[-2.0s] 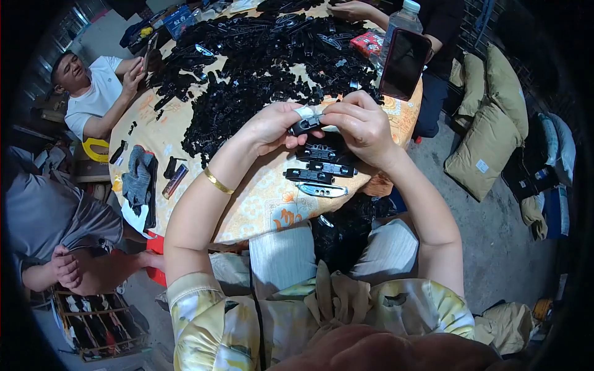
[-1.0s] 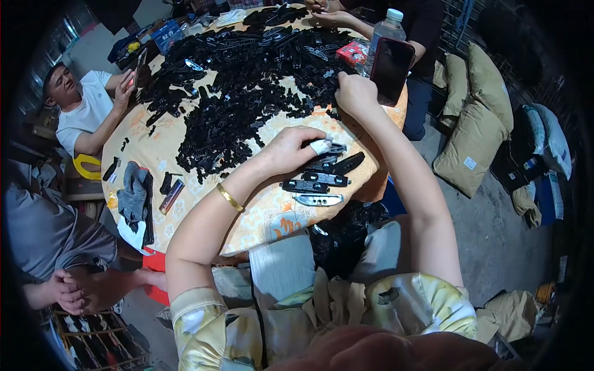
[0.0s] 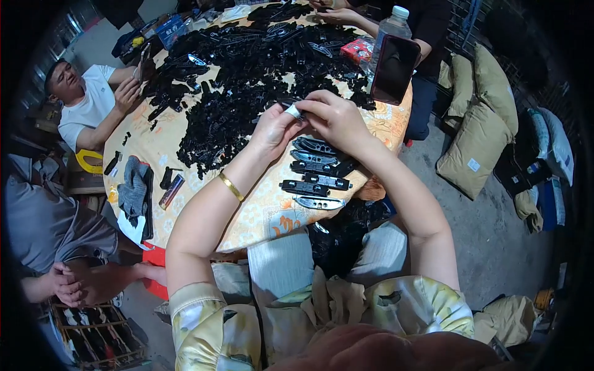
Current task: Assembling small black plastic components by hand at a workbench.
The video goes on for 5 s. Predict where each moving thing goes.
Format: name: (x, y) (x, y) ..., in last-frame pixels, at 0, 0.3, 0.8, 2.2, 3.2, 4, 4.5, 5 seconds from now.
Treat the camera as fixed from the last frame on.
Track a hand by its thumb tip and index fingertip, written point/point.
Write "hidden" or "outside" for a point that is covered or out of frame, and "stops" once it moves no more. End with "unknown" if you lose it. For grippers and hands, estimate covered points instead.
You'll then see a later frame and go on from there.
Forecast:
black plastic toy car body: (292, 108) (301, 103) (301, 107) (302, 115) (324, 139) stops
left hand: (297, 106)/(299, 105) (298, 107)/(301, 102) (304, 114)/(306, 100) (309, 126)/(314, 112) (459, 313)/(458, 300) (471, 346)/(475, 323) (472, 349)/(474, 325) (469, 351)/(478, 324)
right hand: (307, 115)/(301, 102) (319, 108)/(320, 101) (323, 116)/(322, 109) (323, 120)/(318, 107) (318, 113)/(315, 111) (315, 119)/(313, 118) (315, 118)/(313, 118) (323, 119)/(323, 116)

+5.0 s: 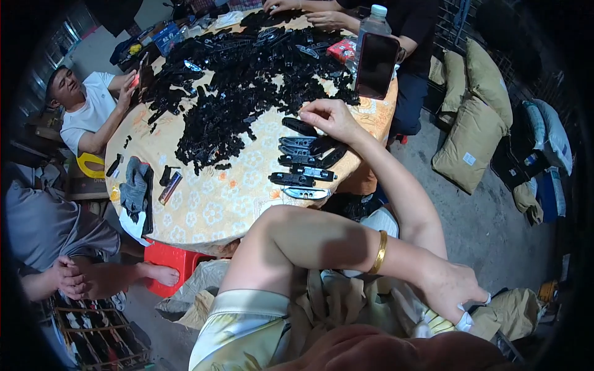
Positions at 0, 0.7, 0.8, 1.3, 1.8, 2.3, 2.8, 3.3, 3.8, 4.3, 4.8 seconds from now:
batch of assembled black plastic parts: (304, 171) (328, 172) (330, 170) (373, 164) hidden hidden hidden hidden hidden hidden hidden
pile of black plastic parts: (243, 77) (243, 77) (243, 77) (243, 77) (231, 72) (233, 70) (230, 76) (213, 75) (216, 85) (207, 69) (211, 83)
left hand: (467, 346)/(476, 319) (321, 219)/(330, 163) (322, 209)/(321, 146) (358, 211)/(389, 177) (259, 133)/(233, 104) (258, 144)/(240, 117) (269, 142)/(253, 111) (268, 142)/(256, 114) (268, 143)/(260, 114) (268, 140)/(259, 112) (264, 134)/(254, 109)
right hand: (323, 111)/(323, 109) (315, 128)/(311, 132) (320, 130)/(317, 134) (383, 146)/(380, 154) (321, 84)/(317, 80) (276, 22)/(290, 13) (261, 28)/(270, 33) (221, 60)/(224, 65) (229, 48)/(241, 41) (202, 93)/(207, 83) (240, 58)/(252, 55)

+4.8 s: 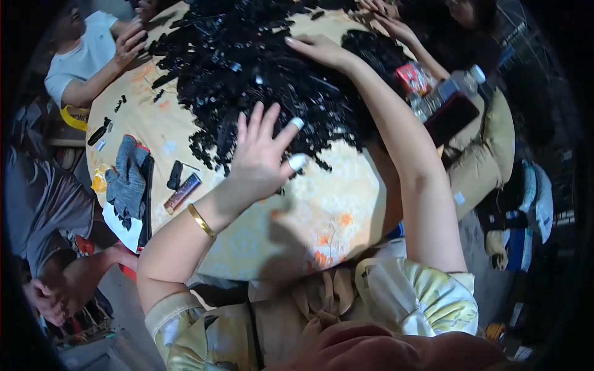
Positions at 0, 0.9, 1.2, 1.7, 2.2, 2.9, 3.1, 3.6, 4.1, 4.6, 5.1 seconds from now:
pile of black plastic parts: (255, 79) (312, 80) (321, 75) (332, 100) stops
black plastic toy car body: hidden hidden hidden hidden (333, 126) (348, 173) (356, 181) (354, 174) (353, 173) (350, 188) (348, 197)
left hand: (302, 159)/(295, 124) (336, 101)/(337, 80) (303, 85)/(313, 67) (323, 113)/(320, 89) (324, 135)/(322, 122) (355, 184)/(344, 143) (350, 184)/(348, 158) (349, 179)/(349, 159) (350, 180)/(351, 157) (329, 150)/(335, 128) (275, 110)/(284, 92)
right hand: (285, 46)/(293, 43) (355, 159)/(367, 133) (306, 190)/(302, 171) (353, 163)/(358, 147) (361, 162)/(363, 158) (352, 169)/(352, 160) (359, 170)/(360, 162) (363, 182)/(371, 174) (359, 187)/(370, 171) (355, 199)/(360, 185) (362, 159)/(369, 154)

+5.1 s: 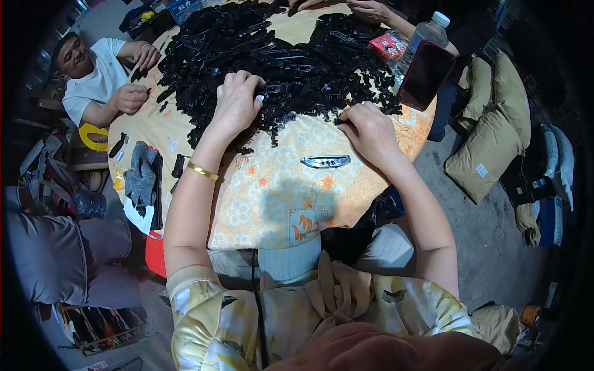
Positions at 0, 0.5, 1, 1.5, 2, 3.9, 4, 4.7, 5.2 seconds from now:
black plastic toy car body: hidden (260, 82) (324, 126) (322, 133) (320, 153) (331, 167) stops
black plastic toy car body: hidden hidden hidden hidden hidden (319, 119) (323, 123) (327, 156) (327, 156)
left hand: (254, 98)/(258, 82) (258, 89)/(259, 74) (318, 135)/(321, 117) (327, 139)/(328, 117) (262, 111)/(250, 87) (323, 124)/(322, 106) (326, 128)/(324, 110) (214, 88)/(202, 75) (269, 92)/(271, 78)
right hand: (342, 128)/(347, 121) (348, 123)/(353, 120) (344, 133)/(345, 128) (337, 138)/(339, 118) (331, 154)/(331, 144) (338, 131)/(339, 112) (333, 134)/(335, 112) (341, 130)/(344, 123) (345, 120)/(351, 111)

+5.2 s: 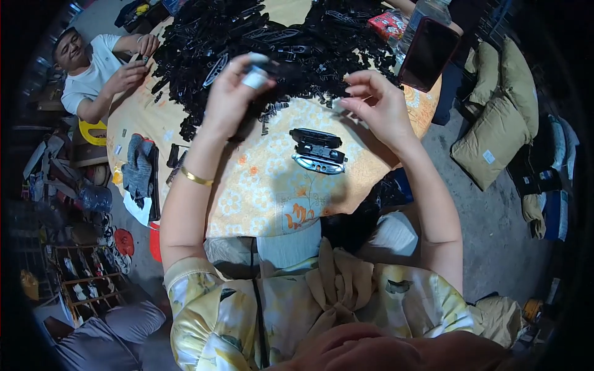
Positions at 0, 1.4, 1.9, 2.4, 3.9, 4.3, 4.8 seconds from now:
black plastic toy car body: (269, 70) (316, 129) (322, 150) stops
black plastic toy car body: hidden hidden hidden (308, 94) (301, 99) (314, 109) (322, 138)
left hand: (259, 75)/(261, 60) (267, 77)/(260, 56) (214, 74)/(206, 51) (313, 110)/(307, 80) (307, 105)/(306, 87) (316, 119)/(313, 91) (233, 59)/(221, 49)
right hand: (341, 100)/(348, 91) (326, 134)/(330, 125) (350, 96)/(352, 87) (335, 97)/(333, 90) (329, 114)/(323, 104) (325, 121)/(325, 101) (332, 130)/(330, 120)

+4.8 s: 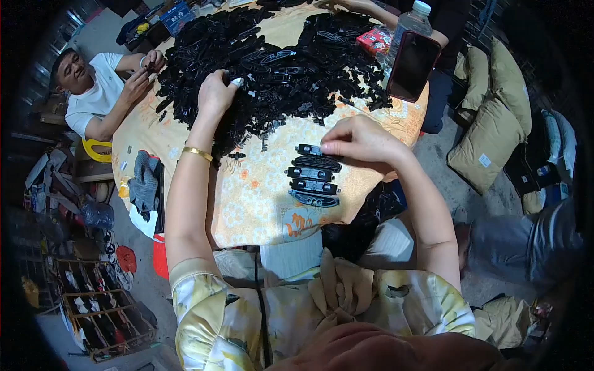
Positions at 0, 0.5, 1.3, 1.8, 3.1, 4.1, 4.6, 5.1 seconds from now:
black plastic toy car body: hidden (231, 72) (305, 120) (312, 117) (319, 131) (333, 141) stops
left hand: (235, 80)/(223, 70) (234, 80)/(226, 66) (312, 131)/(311, 113) (312, 127)/(313, 109) (312, 140)/(317, 122) (269, 81)/(273, 66) (321, 123)/(320, 106) (319, 118)/(312, 101)
right hand: (327, 145)/(326, 136) (333, 117)/(339, 114) (328, 131)/(324, 121) (331, 129)/(329, 121) (327, 139)/(330, 121) (336, 115)/(336, 103) (330, 119)/(326, 107) (344, 109)/(343, 98)

